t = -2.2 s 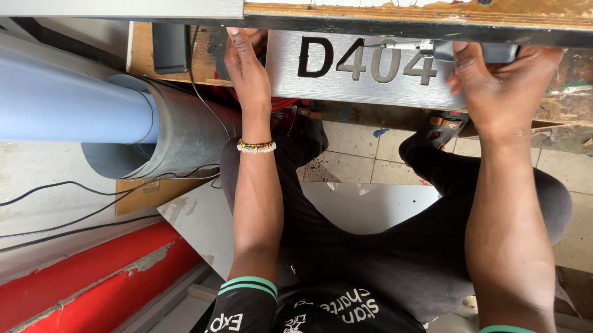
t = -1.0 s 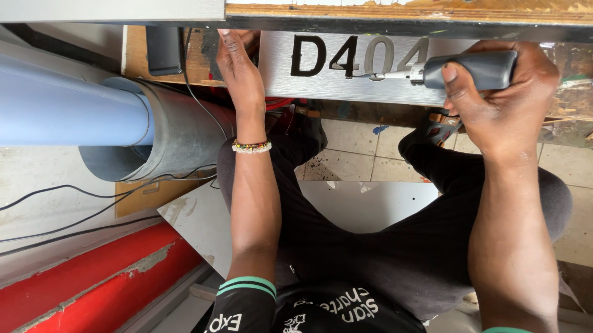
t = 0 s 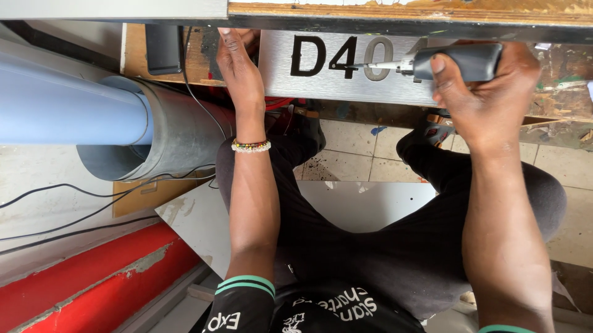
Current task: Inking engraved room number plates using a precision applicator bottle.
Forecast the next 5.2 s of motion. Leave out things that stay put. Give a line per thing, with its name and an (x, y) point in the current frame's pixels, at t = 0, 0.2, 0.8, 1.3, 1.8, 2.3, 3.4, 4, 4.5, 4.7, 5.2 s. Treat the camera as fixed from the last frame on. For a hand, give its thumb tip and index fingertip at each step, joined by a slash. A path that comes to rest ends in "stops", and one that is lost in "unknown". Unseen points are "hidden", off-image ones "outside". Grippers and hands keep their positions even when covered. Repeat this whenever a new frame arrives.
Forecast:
dark ink applicator bottle with needle tip: (450, 63) (436, 60) (498, 66) (508, 71) (516, 58) (507, 48) (479, 61) (488, 73) (517, 63) (538, 58) (541, 61)
right hand: (430, 50)/(442, 72) (417, 52)/(429, 70) (482, 52)/(492, 81) (489, 55)/(497, 88) (504, 39)/(508, 86) (506, 44)/(500, 71) (458, 44)/(484, 92) (463, 57)/(478, 85) (503, 48)/(517, 76) (537, 43)/(526, 56) (540, 47)/(523, 82)

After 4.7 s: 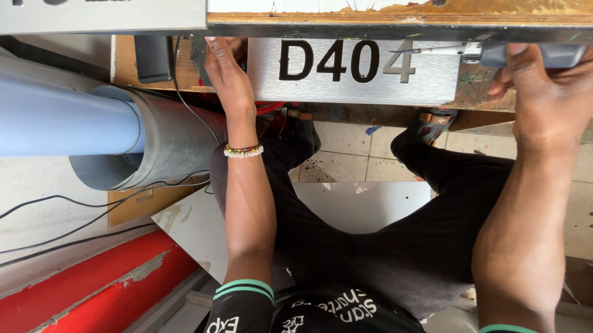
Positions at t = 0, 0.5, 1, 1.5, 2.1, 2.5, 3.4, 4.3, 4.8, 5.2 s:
dark ink applicator bottle with needle tip: (522, 54) (525, 57) (536, 55) (538, 58) (537, 77) (537, 82) (538, 77) (534, 74) (510, 72) (549, 68)
right hand: (519, 40)/(510, 52) (523, 43)/(509, 78) (538, 44)/(515, 80) (535, 48)/(514, 87) (529, 69)/(515, 100) (528, 73)/(523, 81) (532, 69)/(518, 87) (528, 64)/(512, 90) (496, 61)/(508, 68) (541, 69)/(526, 61)

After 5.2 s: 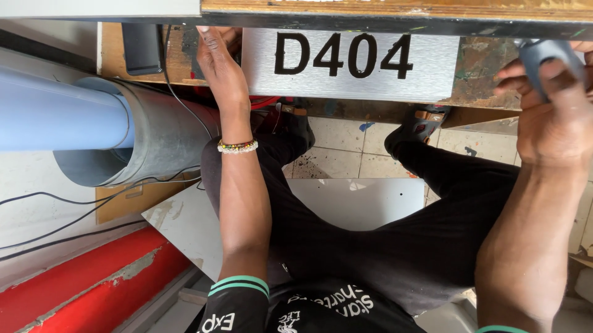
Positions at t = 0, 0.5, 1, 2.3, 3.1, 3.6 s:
dark ink applicator bottle with needle tip: (549, 63) (502, 49) (501, 55) (501, 55) (501, 55) hidden
silver D404 number plate: (350, 58) (350, 58) (350, 58) (346, 70) (383, 169) (481, 63)
left hand: (202, 31)/(241, 30) (189, 33)/(230, 23) (228, 78)/(235, 55) (241, 107)/(230, 85) (183, 227)/(174, 173) (186, 158)/(171, 87)
right hand: (541, 64)/(525, 57) (501, 68)/(523, 51) (497, 105)/(516, 102) (428, 131)/(455, 98) (554, 306)/(590, 252) outside

